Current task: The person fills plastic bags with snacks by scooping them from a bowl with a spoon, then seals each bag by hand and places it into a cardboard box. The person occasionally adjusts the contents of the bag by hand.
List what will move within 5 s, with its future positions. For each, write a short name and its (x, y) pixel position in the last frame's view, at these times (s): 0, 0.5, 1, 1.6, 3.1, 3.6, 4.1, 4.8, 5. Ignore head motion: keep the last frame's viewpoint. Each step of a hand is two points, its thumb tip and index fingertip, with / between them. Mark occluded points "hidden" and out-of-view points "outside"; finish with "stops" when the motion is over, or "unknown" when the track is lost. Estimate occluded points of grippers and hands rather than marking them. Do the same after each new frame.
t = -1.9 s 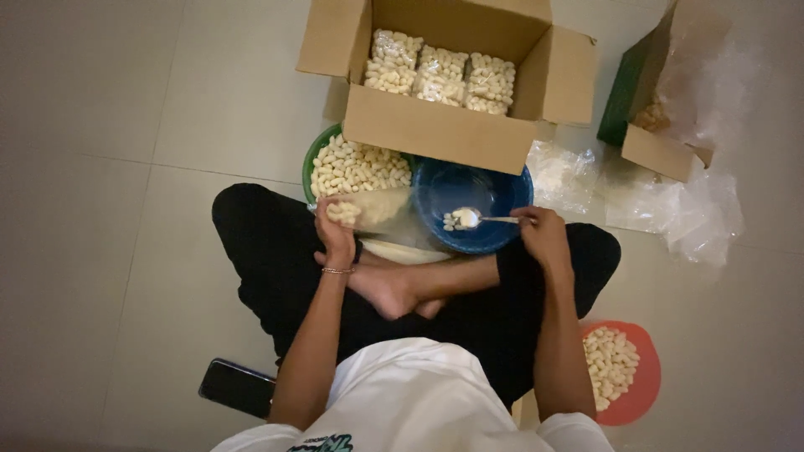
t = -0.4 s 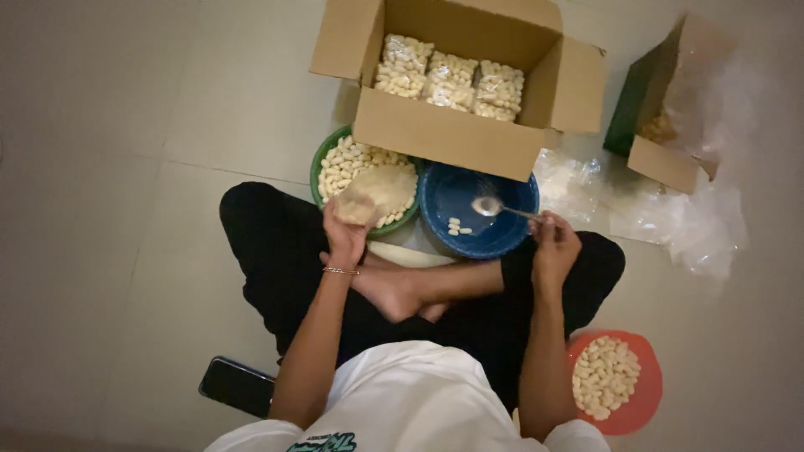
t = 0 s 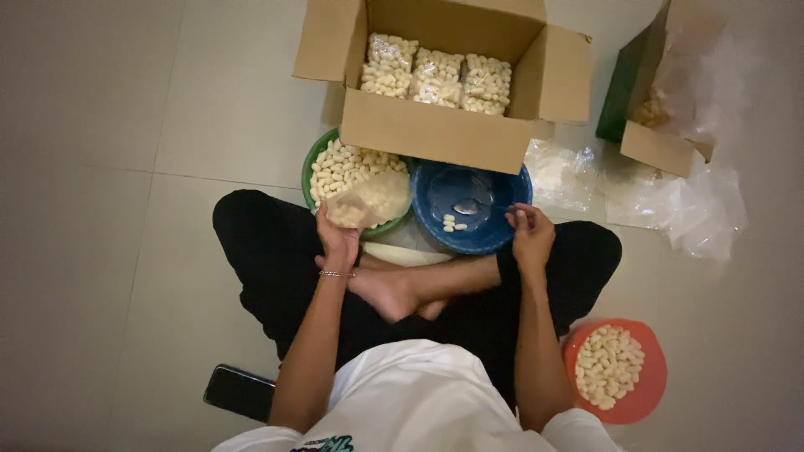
metal spoon: (487, 210) (478, 216) (469, 218) (465, 214) (400, 189) (501, 195) (476, 187) (489, 225) (482, 227)
right hand: (522, 213)/(517, 206) (507, 213)/(502, 208) (503, 216)/(497, 208) (500, 215)/(495, 206) (437, 193)/(428, 186) (544, 205)/(544, 199) (491, 197)/(485, 188) (518, 223)/(509, 217) (518, 223)/(511, 217)

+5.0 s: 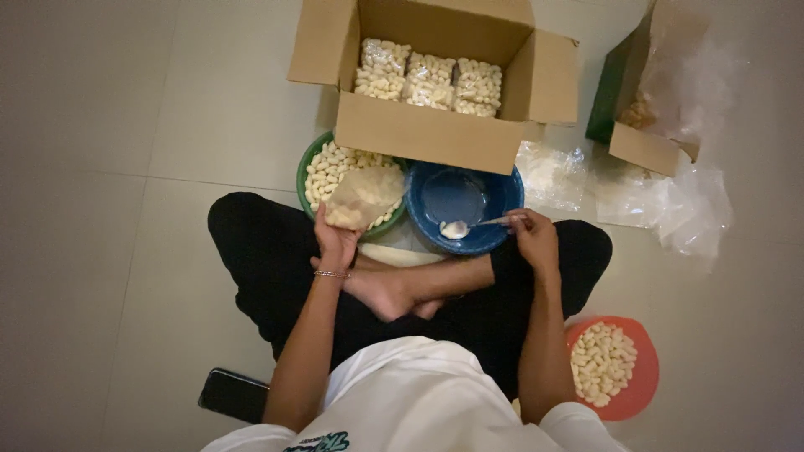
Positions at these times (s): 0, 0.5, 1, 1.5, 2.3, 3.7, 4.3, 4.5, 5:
metal spoon: (477, 225) (480, 212) (473, 223) (486, 209) (470, 168) (528, 227) (443, 235) (466, 242) (461, 201)
clear plastic snack bag: (361, 197) (363, 199) (365, 200) (371, 207) (364, 197) (335, 201) (339, 206) (343, 207) (352, 209)
blue plastic bowl: (465, 201) (465, 201) (465, 201) (465, 201) (465, 201) (518, 181) stops
green bowl of snacks: (353, 185) (353, 185) (353, 185) (353, 185) (353, 185) (353, 185) (363, 190) (392, 206) (404, 205)
left hand: (317, 198)/(338, 195) (320, 197)/(339, 195) (321, 198)/(338, 195) (327, 200)/(341, 197) (319, 202)/(336, 196) (291, 205)/(313, 196) (293, 207)/(318, 197) stops
right hand: (513, 221)/(505, 215) (512, 214)/(507, 210) (505, 220)/(498, 215) (529, 208)/(525, 197) (536, 183)/(533, 180) (483, 233)/(499, 231) (412, 235)/(403, 235) (430, 244)/(429, 245) (491, 207)/(477, 196)

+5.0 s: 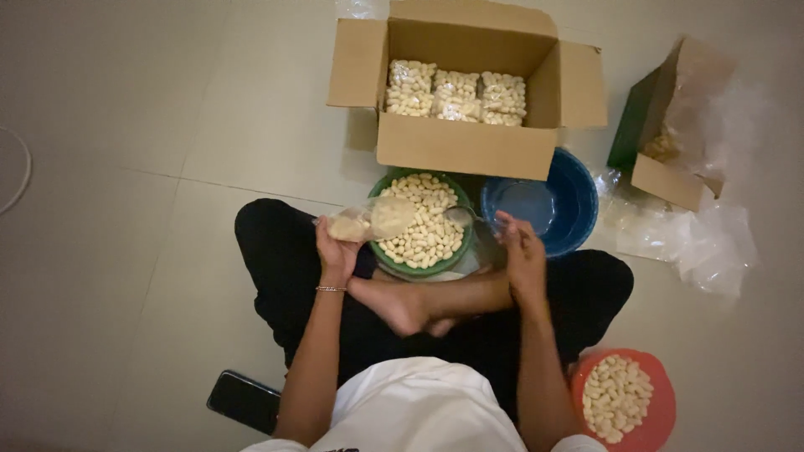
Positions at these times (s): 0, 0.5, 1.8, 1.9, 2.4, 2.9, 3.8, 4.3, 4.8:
metal spoon: (480, 220) (467, 223) (464, 226) (463, 227) (455, 227) (497, 217) (499, 200) (470, 231) (473, 235)
clear plastic snack bag: (369, 221) (377, 221) (383, 223) (385, 223) (385, 221) (388, 216) (368, 211) stops
right hand: (509, 228)/(496, 216) (483, 233)/(477, 225) (483, 236)/(475, 231) (478, 237)/(471, 232) (482, 233)/(471, 230) (537, 224)/(524, 221) (531, 227)/(520, 219) (493, 242)/(483, 236) (489, 250)/(485, 245)

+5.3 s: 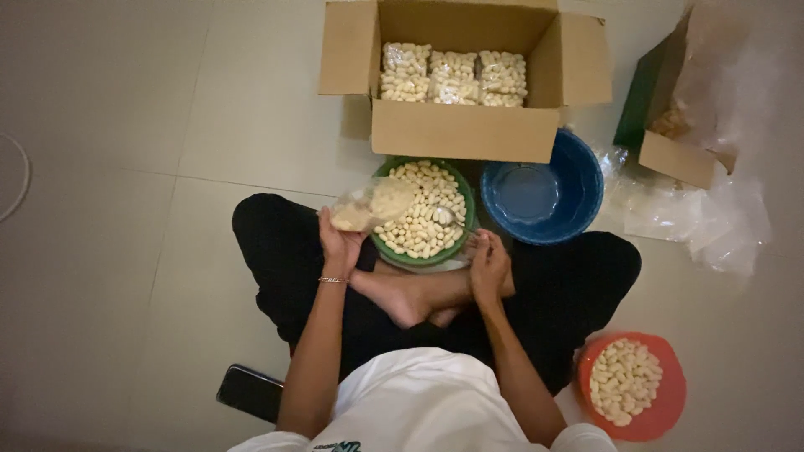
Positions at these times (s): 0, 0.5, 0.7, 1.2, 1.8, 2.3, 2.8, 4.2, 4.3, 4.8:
metal spoon: (462, 226) (476, 223) (491, 207) (423, 199) (467, 222) (476, 208) (461, 215) (469, 201) (437, 201) (472, 208)
clear plastic snack bag: (369, 206) (385, 206) (386, 205) (383, 211) (355, 208) (356, 206) (368, 208) (389, 208) (387, 208) (350, 203)
left hand: (320, 203)/(344, 198) (327, 203)/(348, 201) (328, 203)/(345, 200) (331, 204)/(347, 202) (316, 208)/(341, 202) (316, 207)/(341, 199) (317, 204)/(345, 201) (336, 204)/(349, 204) (337, 205)/(350, 205) (325, 208)/(348, 199)
right hand: (483, 237)/(476, 232) (501, 233)/(487, 235) (534, 217)/(520, 215) (450, 215)/(437, 210) (486, 236)/(478, 229) (488, 225)/(480, 217) (481, 226)/(473, 221) (517, 202)/(502, 201) (479, 203)/(466, 205) (507, 220)/(498, 216)

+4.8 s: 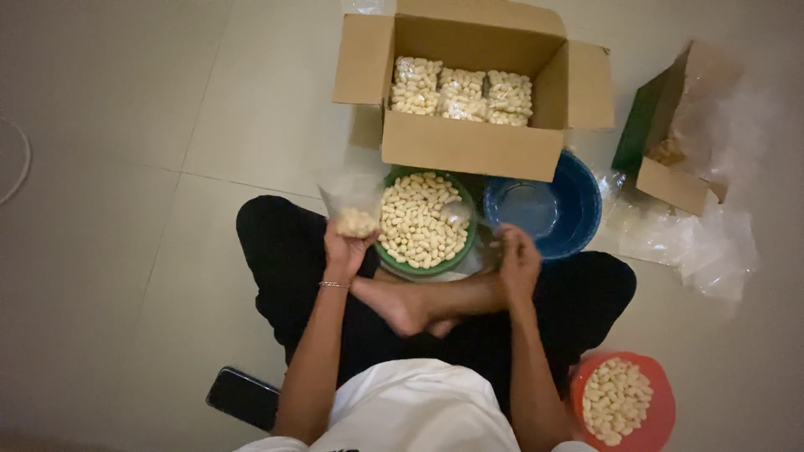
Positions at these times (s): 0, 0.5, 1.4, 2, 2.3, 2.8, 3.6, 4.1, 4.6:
metal spoon: (477, 220) (465, 219) (462, 219) (460, 221) (470, 225) (486, 210) (480, 181) (457, 223) (458, 221)
clear plastic snack bag: (354, 210) (357, 211) (379, 212) (383, 211) (383, 211) (391, 211) (362, 216) (372, 217) (380, 214)
right hand: (511, 232)/(502, 229) (488, 236)/(479, 228) (484, 227)/(476, 221) (487, 228)/(476, 225) (498, 230)/(488, 227) (534, 204)/(519, 206) (520, 201)/(506, 198) (483, 234)/(473, 228) (478, 232)/(470, 226)

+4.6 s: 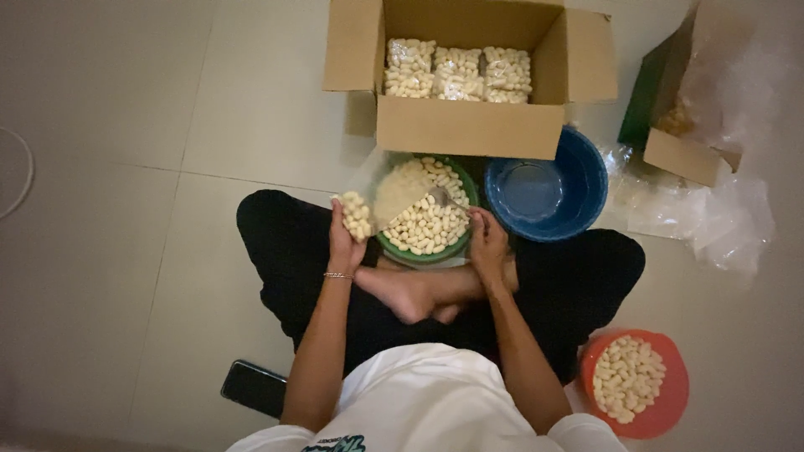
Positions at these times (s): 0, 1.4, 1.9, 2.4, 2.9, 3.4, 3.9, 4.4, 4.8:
metal spoon: (457, 205) (458, 212) (488, 203) (495, 186) (494, 167) (451, 226) (470, 198) (467, 212) (467, 214)
clear plastic snack bag: (379, 201) (383, 200) (391, 199) (397, 201) (389, 196) (384, 200) (370, 206) (378, 205) (384, 204)
right hand: (478, 215)/(470, 210) (486, 214)/(474, 212) (527, 205)/(513, 205) (543, 180)/(526, 182) (540, 191)/(525, 184) (476, 237)/(468, 230) (489, 209)/(480, 204) (488, 215)/(478, 213) (493, 218)/(484, 215)

